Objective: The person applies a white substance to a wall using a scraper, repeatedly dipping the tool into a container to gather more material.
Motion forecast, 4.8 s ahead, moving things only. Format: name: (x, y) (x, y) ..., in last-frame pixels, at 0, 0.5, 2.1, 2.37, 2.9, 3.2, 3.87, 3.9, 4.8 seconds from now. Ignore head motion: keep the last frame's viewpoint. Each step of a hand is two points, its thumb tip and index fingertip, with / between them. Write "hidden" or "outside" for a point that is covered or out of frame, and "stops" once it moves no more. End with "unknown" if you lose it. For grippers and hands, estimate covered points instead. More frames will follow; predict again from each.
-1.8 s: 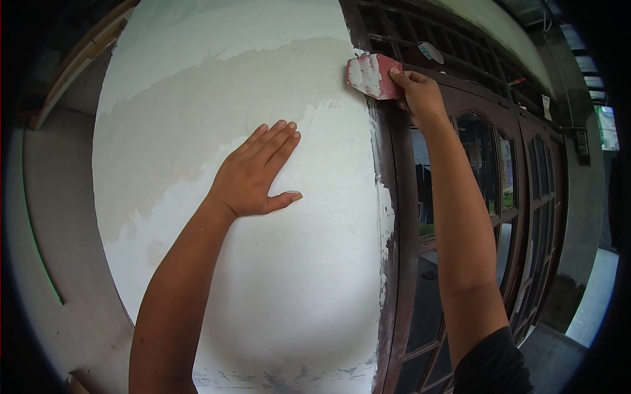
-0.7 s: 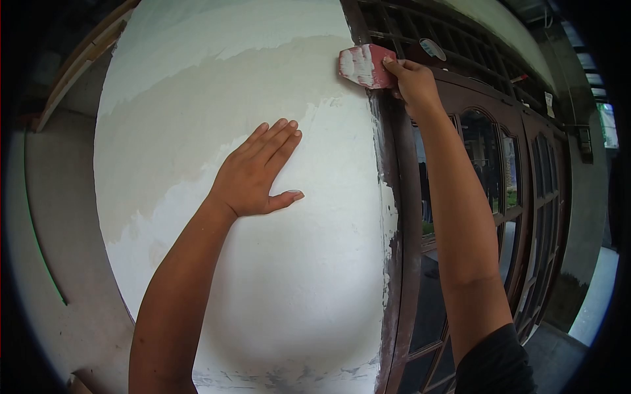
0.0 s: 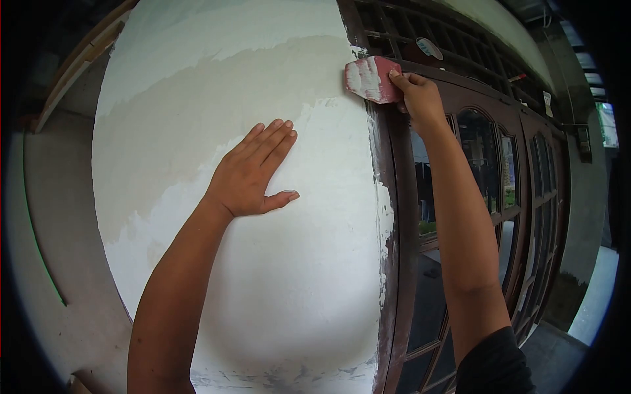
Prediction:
red plastic putty scraper: (373, 80) (349, 81) (322, 68) (354, 80) (362, 88) (378, 89) (386, 131) (383, 153) outside
right hand: (390, 72)/(390, 85) (368, 70)/(369, 81) (340, 58)/(344, 72) (367, 71)/(374, 81) (375, 81)/(381, 91) (391, 81)/(392, 93) (408, 131)/(404, 142) (406, 149)/(402, 159) outside

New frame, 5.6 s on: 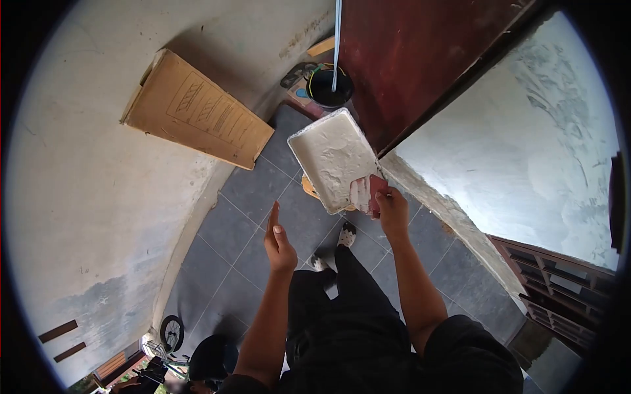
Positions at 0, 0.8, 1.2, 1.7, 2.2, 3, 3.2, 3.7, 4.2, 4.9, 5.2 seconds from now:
red plastic putty scraper: (369, 194) (329, 185) (327, 183) (329, 183) (339, 188) (348, 189) (348, 187) (351, 183) (456, 181) hidden hidden
left hand: (276, 224)/(276, 204) (296, 183)/(306, 189) (297, 180)/(309, 188) (297, 179)/(308, 187) (293, 181)/(303, 188) (290, 181)/(297, 186) (289, 181)/(297, 185) (287, 178)/(296, 177) (383, 157)/(391, 115) unknown
right hand: (378, 193)/(377, 192) (335, 185)/(339, 182) (334, 181)/(337, 180) (337, 180)/(340, 178) (348, 177)/(343, 182) (359, 180)/(353, 184) (362, 179)/(353, 180) (370, 180)/(356, 176) (486, 199)/(467, 172) unknown

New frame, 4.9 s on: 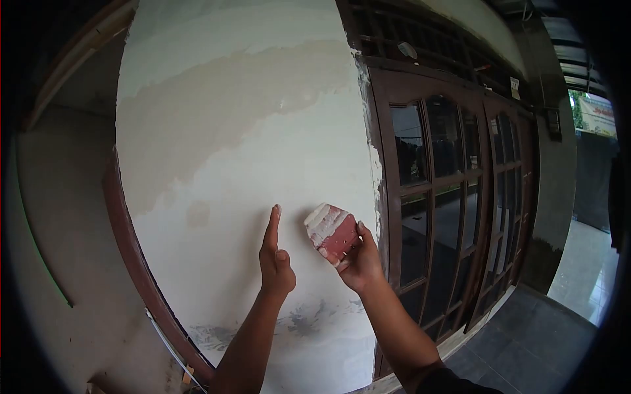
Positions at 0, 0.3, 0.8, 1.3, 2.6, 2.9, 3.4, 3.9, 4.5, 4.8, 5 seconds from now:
red plastic putty scraper: (331, 230) (362, 144) (368, 75) (348, 83) (353, 82) (354, 94) (355, 102) (354, 97) (359, 99) (363, 65) (354, 69)
left hand: (278, 244)/(270, 205) (331, 166)/(314, 130) (347, 138)/(333, 102) (340, 134)/(328, 100) unknown
right hand: (360, 223)/(338, 222) (393, 140)/(372, 135) (385, 74)/(371, 75) (335, 96)/(346, 79) (342, 93)/(351, 79) (344, 109)/(354, 92) (346, 119)/(354, 101) (348, 112)/(354, 95) (357, 112)/(362, 97) (378, 58)/(373, 62) (364, 61)/(364, 68)

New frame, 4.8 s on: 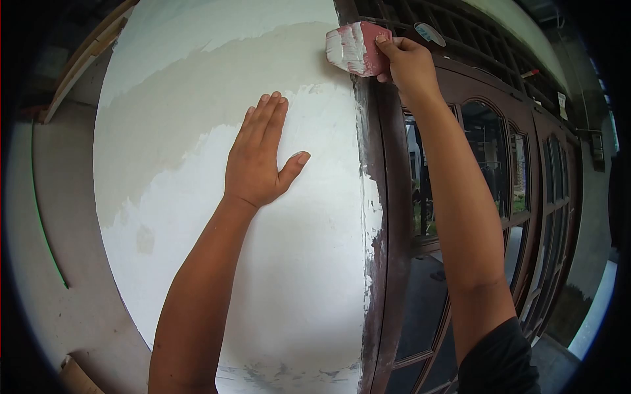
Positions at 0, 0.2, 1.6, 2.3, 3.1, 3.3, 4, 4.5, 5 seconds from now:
red plastic putty scraper: (358, 49) (349, 60) (366, 39) (373, 28) (334, 75) (323, 77) (323, 128) (323, 129) (338, 125)
right hand: (378, 36)/(375, 45) (363, 46)/(365, 58) (381, 27)/(380, 39) (389, 21)/(394, 21) (346, 103)/(334, 71) (332, 100)/(321, 73) (340, 160)/(321, 126) (339, 155)/(322, 122) (347, 155)/(336, 120)

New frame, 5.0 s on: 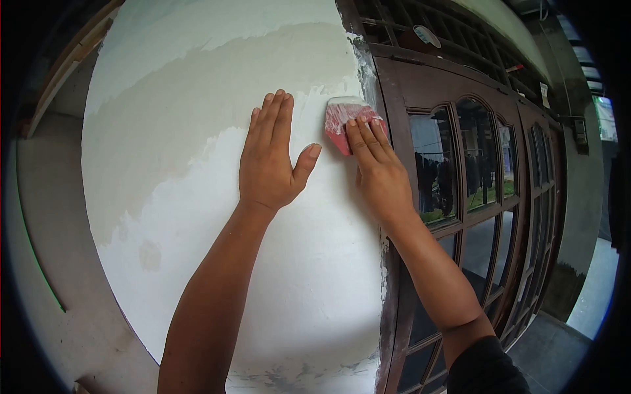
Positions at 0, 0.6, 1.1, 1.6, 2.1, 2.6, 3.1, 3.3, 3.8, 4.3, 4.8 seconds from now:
red plastic putty scraper: (351, 125) (348, 89) (339, 93) (359, 226) (290, 381) outside outside outside outside outside outside
left hand: (318, 143)/(287, 97) (318, 144)/(287, 96) (315, 141)/(287, 94) (297, 226)/(263, 169) outside/(239, 393) unknown
right hand: (361, 154)/(350, 120) (361, 121)/(351, 86) (350, 127)/(342, 92) (370, 258)/(361, 231) (302, 387)/(294, 379) outside outside outside outside outside outside

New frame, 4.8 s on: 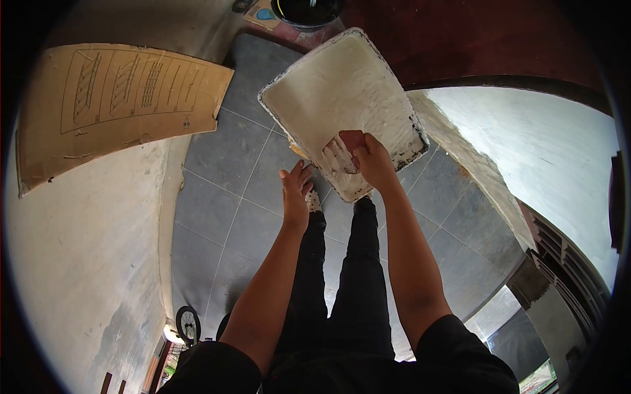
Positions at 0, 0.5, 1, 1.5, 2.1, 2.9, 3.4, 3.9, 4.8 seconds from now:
red plastic putty scraper: (344, 152) (336, 157) (335, 156) (335, 158) (350, 159) (370, 168) (370, 172) (454, 215) hidden
right hand: (356, 145)/(360, 148) (344, 155)/(349, 153) (344, 155)/(348, 152) (332, 145)/(330, 150) (363, 134)/(360, 152) (392, 152)/(377, 154) (395, 157)/(377, 155) (498, 207)/(466, 188) unknown

